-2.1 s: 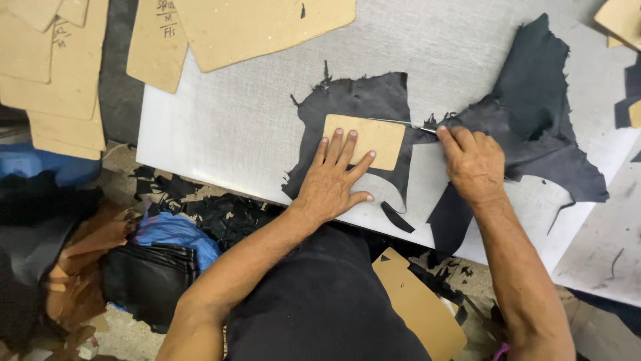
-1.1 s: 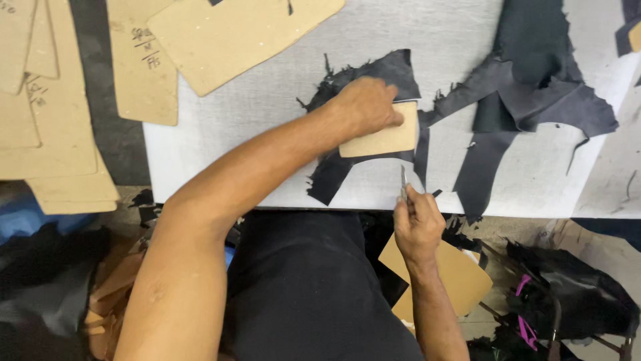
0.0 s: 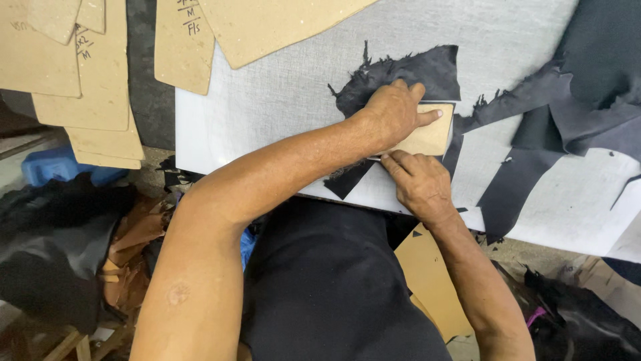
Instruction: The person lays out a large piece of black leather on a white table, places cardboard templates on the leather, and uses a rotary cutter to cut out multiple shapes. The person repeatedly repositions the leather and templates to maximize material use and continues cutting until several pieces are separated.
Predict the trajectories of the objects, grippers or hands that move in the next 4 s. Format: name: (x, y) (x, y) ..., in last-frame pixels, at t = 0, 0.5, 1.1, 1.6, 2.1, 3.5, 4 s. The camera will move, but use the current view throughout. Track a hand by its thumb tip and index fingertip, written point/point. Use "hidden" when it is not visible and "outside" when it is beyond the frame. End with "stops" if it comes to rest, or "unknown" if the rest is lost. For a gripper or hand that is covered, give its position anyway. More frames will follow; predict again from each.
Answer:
metal cutting knife: (379, 158) (468, 149) (437, 104) outside (637, 132) (523, 231) (503, 229)
large black leather hide: (591, 95) (591, 95) (591, 95) (591, 95) (603, 65) (529, 83) (434, 101)
small black leather rectangle: hidden hidden (417, 96) outside hidden hidden hidden
left hand: (387, 130)/(440, 112) (381, 106)/(437, 99) (362, 72)/(365, 44) (355, 87)/(353, 58) (352, 84)/(348, 62) (326, 48)/(318, 26) (232, 166)/(238, 158)
right hand: (398, 166)/(384, 155) (489, 162)/(472, 142) (454, 101)/(463, 95) outside (612, 119)/(616, 109) (506, 230)/(514, 223) (490, 228)/(482, 219)

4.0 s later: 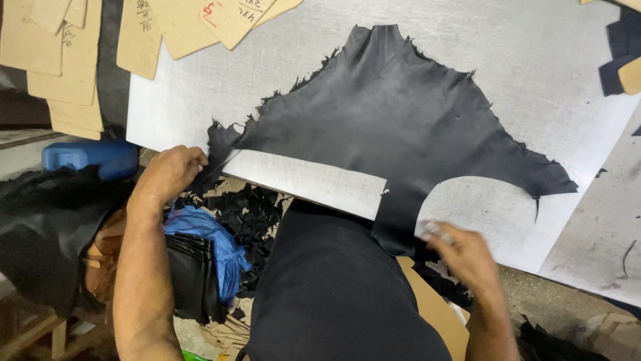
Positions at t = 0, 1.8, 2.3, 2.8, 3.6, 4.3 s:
metal cutting knife: (439, 235) (581, 200) (597, 183) (591, 172) (548, 190) (466, 188)
large black leather hide: (381, 120) (388, 142) (394, 126) (396, 118) (396, 79) (398, 81)
long yellow cardboard template: hidden hidden hidden hidden (376, 131) (386, 144)
left hand: (197, 168)/(204, 163) outside unknown
right hand: (425, 232)/(423, 226) (561, 202)/(573, 205) (574, 185)/(583, 188) (578, 175)/(586, 180) (541, 178)/(543, 174) (445, 184)/(457, 171)

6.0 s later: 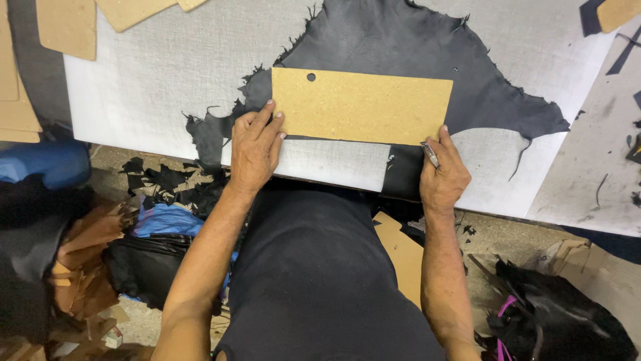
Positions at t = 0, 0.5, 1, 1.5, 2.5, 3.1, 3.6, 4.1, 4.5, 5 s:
metal cutting knife: (431, 154) (492, 140) (294, 92) (290, 76) (451, 136) (354, 184) (295, 146) (301, 182) (296, 170) (451, 185)
long yellow cardboard template: (361, 107) (369, 139) stops
left hand: (281, 134)/(280, 114) (280, 147)/(275, 121) (350, 176)/(338, 130) (354, 175)/(346, 135) (418, 162)/(437, 125) (349, 123)/(361, 123) (339, 118)/(351, 122) (305, 144)/(362, 132) (307, 132)/(355, 126) (302, 133)/(347, 119)
right hand: (429, 146)/(431, 137) (468, 144)/(484, 124) (325, 102)/(310, 87) (312, 99)/(296, 74) (445, 152)/(449, 143) (353, 195)/(356, 182) (288, 144)/(292, 139) (318, 198)/(308, 187) (325, 184)/(307, 167) (476, 193)/(467, 187)

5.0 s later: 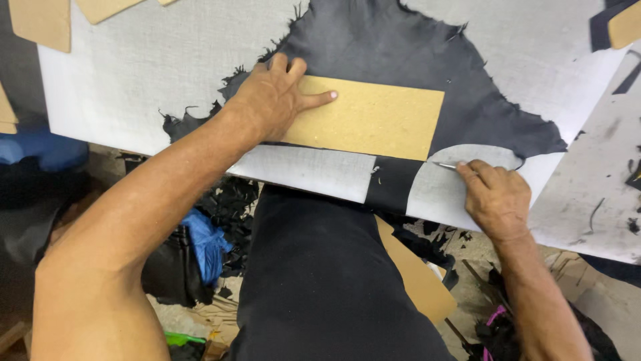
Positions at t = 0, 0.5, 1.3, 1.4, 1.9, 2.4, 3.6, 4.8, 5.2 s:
metal cutting knife: (449, 165) (418, 123) (441, 17) outside outside outside hidden (490, 207) (439, 201)
long yellow cardboard template: (356, 117) outside (127, 13) stops
long black leather rectangle: hidden (334, 110) (344, 63) (320, 41) outside outside outside stops
ragged leather scrap with thin tail: hidden hidden (253, 153) (241, 153) (231, 115) (260, 50) (234, 33) (195, 7) outside
left hand: (286, 107)/(335, 91) (153, 61)/(160, 31) (247, 63)/(245, 56) (222, 48)/(219, 44) outside outside outside (240, 108)/(226, 85) (405, 213)/(398, 153)
right hand: (475, 173)/(465, 167) (405, 127)/(424, 124) (427, 12)/(441, 3) outside outside outside outside (462, 196)/(465, 202) (429, 197)/(433, 197)

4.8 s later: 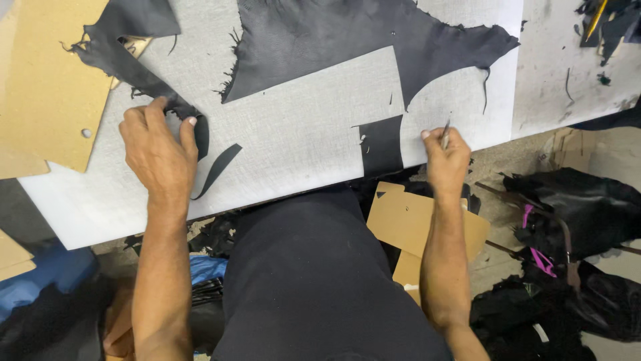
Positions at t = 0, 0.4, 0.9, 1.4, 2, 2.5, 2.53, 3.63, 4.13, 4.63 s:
metal cutting knife: (445, 136) (399, 147) (400, 158) (370, 101) (353, 95) outside outside outside outside outside
ragged leather scrap with thin tail: (130, 55) outside stops
small pointed leather offcut: (382, 147) (373, 154) (323, 113) (313, 113) (315, 95) outside outside outside stops
left hand: (193, 125)/(172, 108) (369, 166)/(344, 116) (289, 117)/(286, 111) (258, 131)/(248, 117) (288, 108)/(279, 106) outside outside outside outside outside
right hand: (418, 136)/(423, 141) (389, 146)/(394, 146) (382, 154)/(384, 156) (378, 112)/(374, 93) (350, 96)/(356, 92) outside outside outside unknown

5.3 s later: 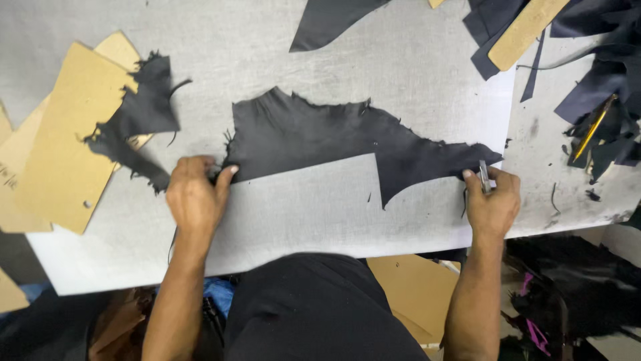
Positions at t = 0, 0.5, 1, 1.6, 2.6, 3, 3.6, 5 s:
metal cutting knife: (485, 178) (500, 180) (475, 187) (523, 87) (491, 220) (382, 189) (469, 186) (368, 223)
large black leather hide: (325, 135) (313, 156) (311, 156) (281, 174) stops
narrow rounded cardboard template: (527, 30) (527, 30) (527, 30) (546, 64) (411, 208) stops
left hand: (236, 168)/(217, 164) (228, 210)/(215, 208) (272, 194)/(266, 186) (365, 232)/(356, 206) (423, 253)/(411, 206) (425, 259)/(410, 212) (427, 240)/(426, 200) (394, 193)/(404, 194)
right hand: (472, 172)/(492, 172) (477, 181)/(497, 173) (459, 190)/(474, 187) (498, 98)/(531, 94) (485, 228)/(490, 208) (401, 195)/(391, 185) (483, 193)/(477, 184) (363, 224)/(367, 223)

